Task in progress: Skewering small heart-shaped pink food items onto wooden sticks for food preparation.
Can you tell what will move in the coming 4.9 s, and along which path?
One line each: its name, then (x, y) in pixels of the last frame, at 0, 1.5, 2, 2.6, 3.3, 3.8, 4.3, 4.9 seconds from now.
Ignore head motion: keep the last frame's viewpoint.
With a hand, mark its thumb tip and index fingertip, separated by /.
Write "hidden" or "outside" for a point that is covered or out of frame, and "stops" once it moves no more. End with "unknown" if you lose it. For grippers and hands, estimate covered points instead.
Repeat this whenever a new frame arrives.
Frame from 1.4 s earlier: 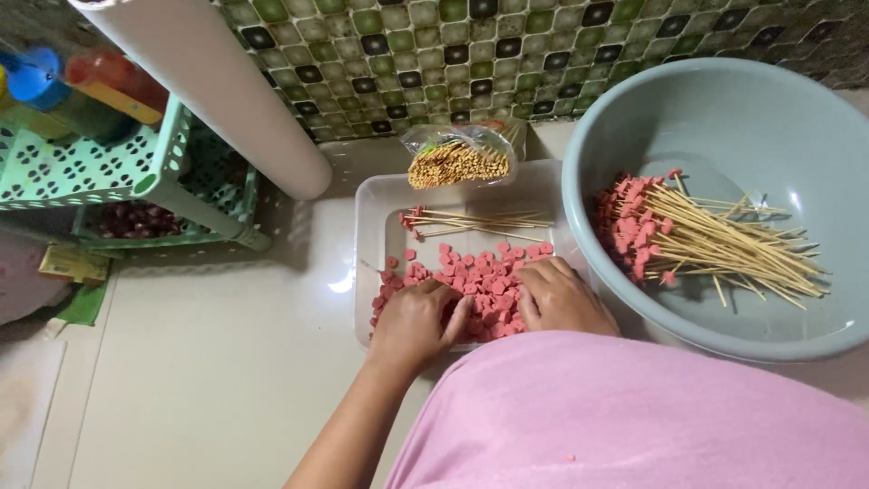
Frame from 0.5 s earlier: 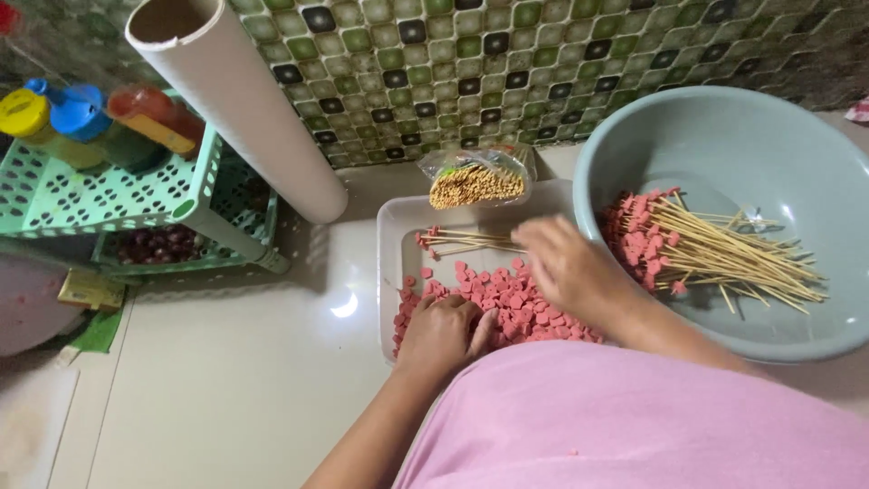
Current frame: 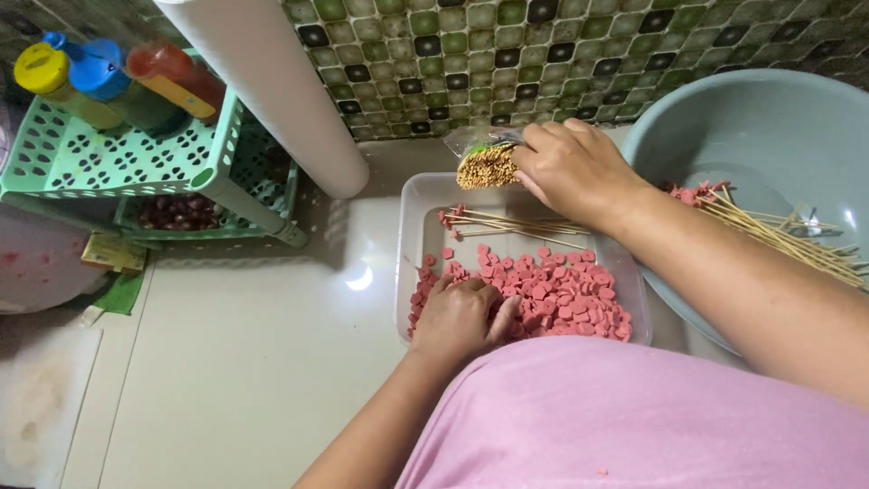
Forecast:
wooden skewer: hidden (634, 248) (597, 277) (555, 311) (562, 302) (560, 302) (559, 300) (534, 295)
left hand: (515, 306)/(495, 309) (539, 307)/(526, 282) (501, 303)/(497, 301) (494, 309)/(489, 281) (493, 323)/(491, 307) (477, 318)/(488, 299) (463, 306)/(478, 296) (474, 275)/(468, 254)
right hand: (520, 168)/(537, 163) (728, 217)/(735, 211) (677, 259)/(668, 244) (601, 332)/(580, 320) (606, 331)/(591, 318) (602, 330)/(591, 315) (596, 328)/(587, 315) (585, 324)/(564, 307)

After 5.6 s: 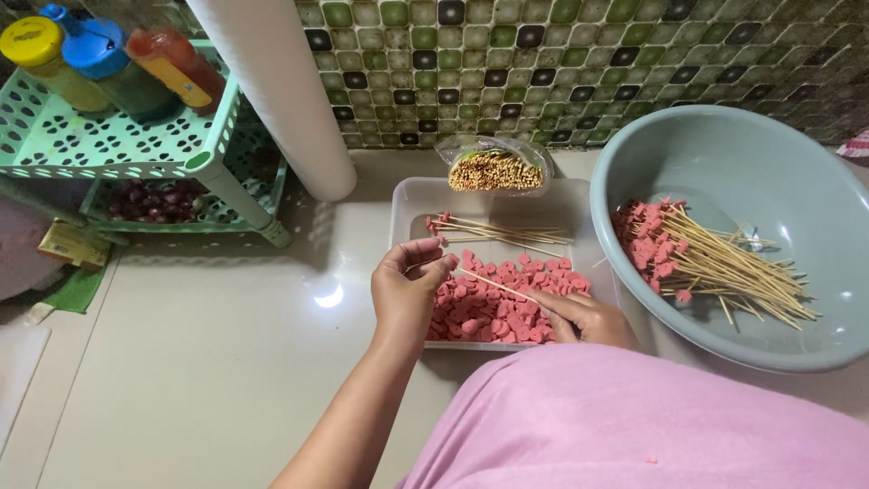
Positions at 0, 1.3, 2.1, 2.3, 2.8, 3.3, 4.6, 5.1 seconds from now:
wooden skewer: (508, 289) (498, 283) (483, 231) hidden hidden hidden hidden hidden
wooden skewer: hidden hidden hidden hidden hidden hidden (554, 286) (526, 336)
left hand: (452, 260)/(436, 245) (446, 280)/(444, 257) (458, 317)/(448, 297) (449, 315)/(444, 294) (423, 308)/(437, 292) (408, 321)/(430, 305) (454, 291)/(459, 277) (454, 302)/(464, 291)
right hand: (550, 313)/(533, 299) (536, 303)/(515, 290) (525, 232)/(516, 229) (511, 231)/(508, 225) (513, 185)/(520, 183) (523, 173)/(527, 182) (656, 251)/(648, 247) (589, 354)/(573, 338)

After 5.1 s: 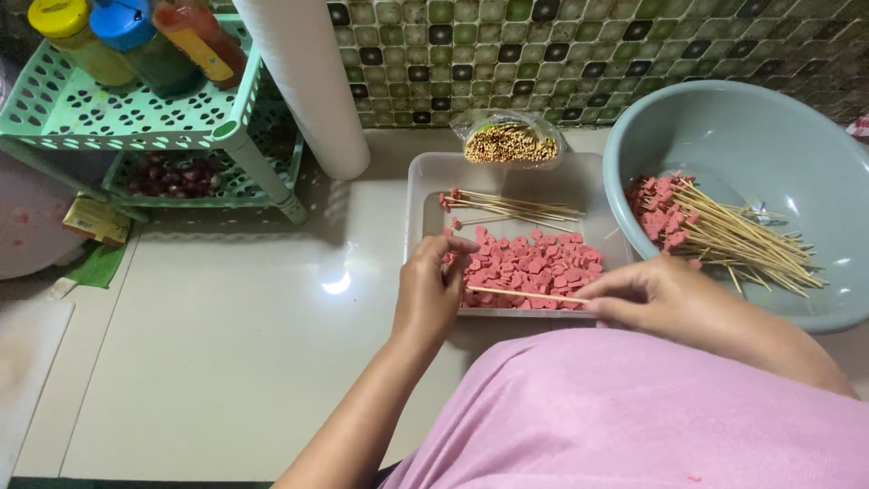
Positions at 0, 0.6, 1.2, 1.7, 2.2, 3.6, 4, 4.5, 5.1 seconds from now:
wooden skewer: (532, 295) (512, 265) (514, 267) (506, 263) (495, 213) hidden hidden hidden hidden
left hand: (462, 263)/(472, 252) (449, 250)/(445, 231) (455, 248)/(440, 232) (453, 250)/(440, 225) (472, 291)/(466, 276) (445, 287)/(466, 279) (448, 286)/(462, 278) (448, 294)/(460, 288) (458, 274)/(464, 261)
right hand: (593, 309)/(577, 296) (577, 290)/(559, 282) (572, 290)/(554, 283) (555, 285)/(536, 278) (554, 226)/(531, 233) (509, 147)/(513, 149) (521, 143)/(521, 146) (513, 150)/(512, 150) (525, 104)/(540, 90)

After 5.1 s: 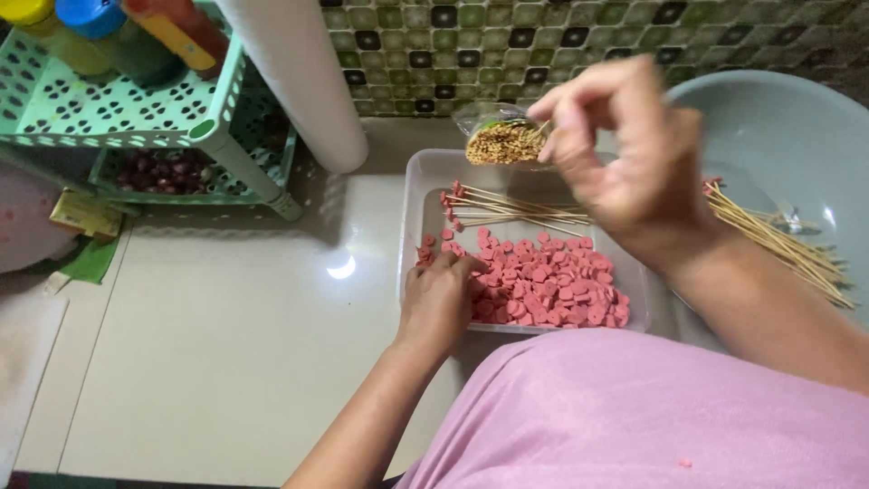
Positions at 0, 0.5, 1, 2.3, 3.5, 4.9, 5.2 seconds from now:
wooden skewer: (546, 128) (593, 260) (588, 243) (550, 265) (524, 248) hidden hidden
left hand: (472, 283)/(479, 269) (495, 256)/(507, 239) (543, 262)/(537, 229) (505, 242)/(474, 211) (482, 251)/(486, 218) (483, 288)/(475, 287) (481, 291)/(474, 289)
right hand: (554, 117)/(573, 104) (659, 153)/(662, 153) (643, 177)/(641, 165) (576, 287)/(554, 271) (550, 267)/(525, 255) (528, 231)/(513, 222) (524, 169)/(518, 141)

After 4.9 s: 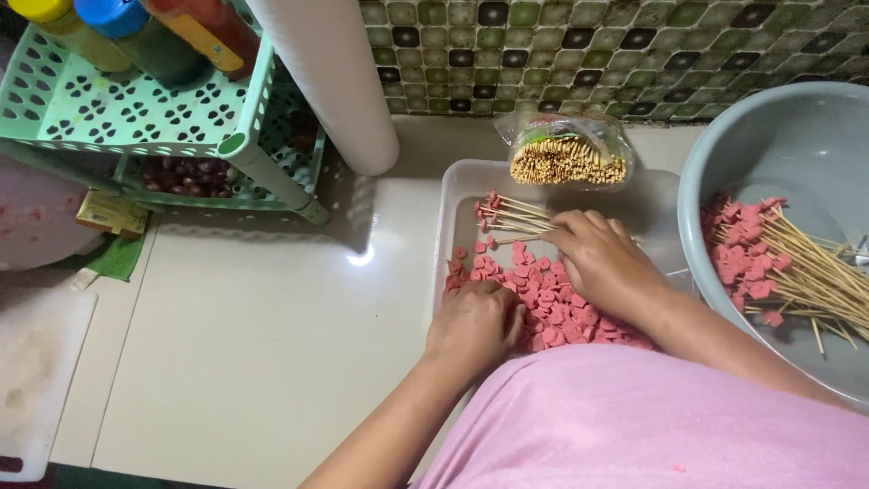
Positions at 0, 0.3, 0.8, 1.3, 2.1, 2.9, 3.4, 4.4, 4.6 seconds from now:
wooden skewer: hidden hidden hidden hidden (632, 201) (578, 231) (587, 204) (606, 219) (601, 213)
small pink food piece: hidden hidden hidden hidden hidden hidden (524, 177) (516, 150) (515, 153)
left hand: (516, 313)/(506, 308) (514, 315)/(506, 311) (513, 319)/(507, 313) (518, 332)/(511, 318) (514, 324)/(521, 312) (508, 287)/(514, 259) (526, 184)/(490, 133) (528, 168)/(483, 106) (528, 171)/(484, 108)
right hand: (566, 251)/(549, 239) (570, 191)/(565, 160) (570, 172)/(572, 179) (567, 171)/(569, 173) (707, 82)/(745, 79) (592, 286)/(585, 277) (655, 278)/(630, 240) (672, 293)/(647, 252) (675, 292)/(650, 251)

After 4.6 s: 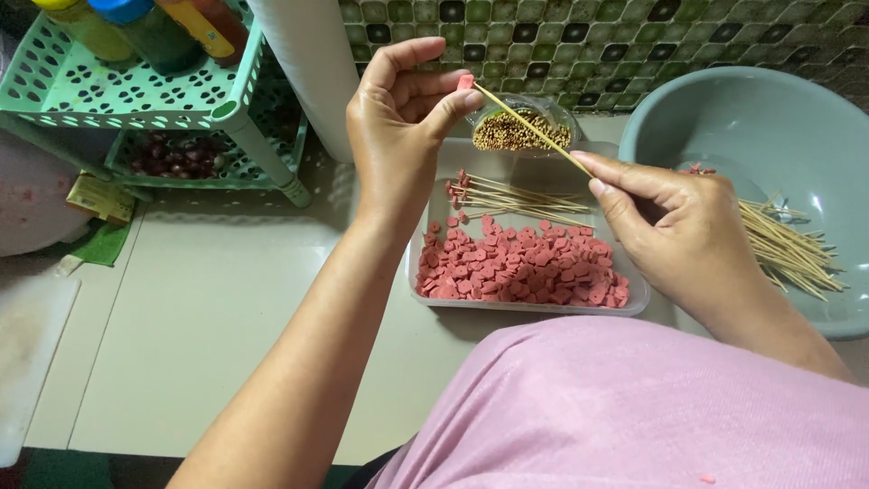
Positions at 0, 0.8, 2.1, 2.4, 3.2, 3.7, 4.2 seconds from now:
wooden skewer: (538, 133) (548, 141) (502, 200) hidden hidden hidden hidden
wooden skewer: hidden hidden hidden hidden hidden (574, 171) (551, 267)
small pink food piece: (466, 83) (482, 93) hidden hidden hidden hidden hidden
left hand: (477, 98)/(439, 44) (495, 111)/(470, 42) (487, 276)/(472, 267) (481, 272)/(470, 266) (476, 268)/(463, 266) (485, 233)/(486, 237) (490, 265)/(497, 262)
right hand: (599, 194)/(577, 162) (609, 198)/(585, 167) (547, 218)/(538, 203) (537, 165)/(529, 159) (526, 108)/(524, 106) (656, 102)/(662, 97) (608, 264)/(597, 255)

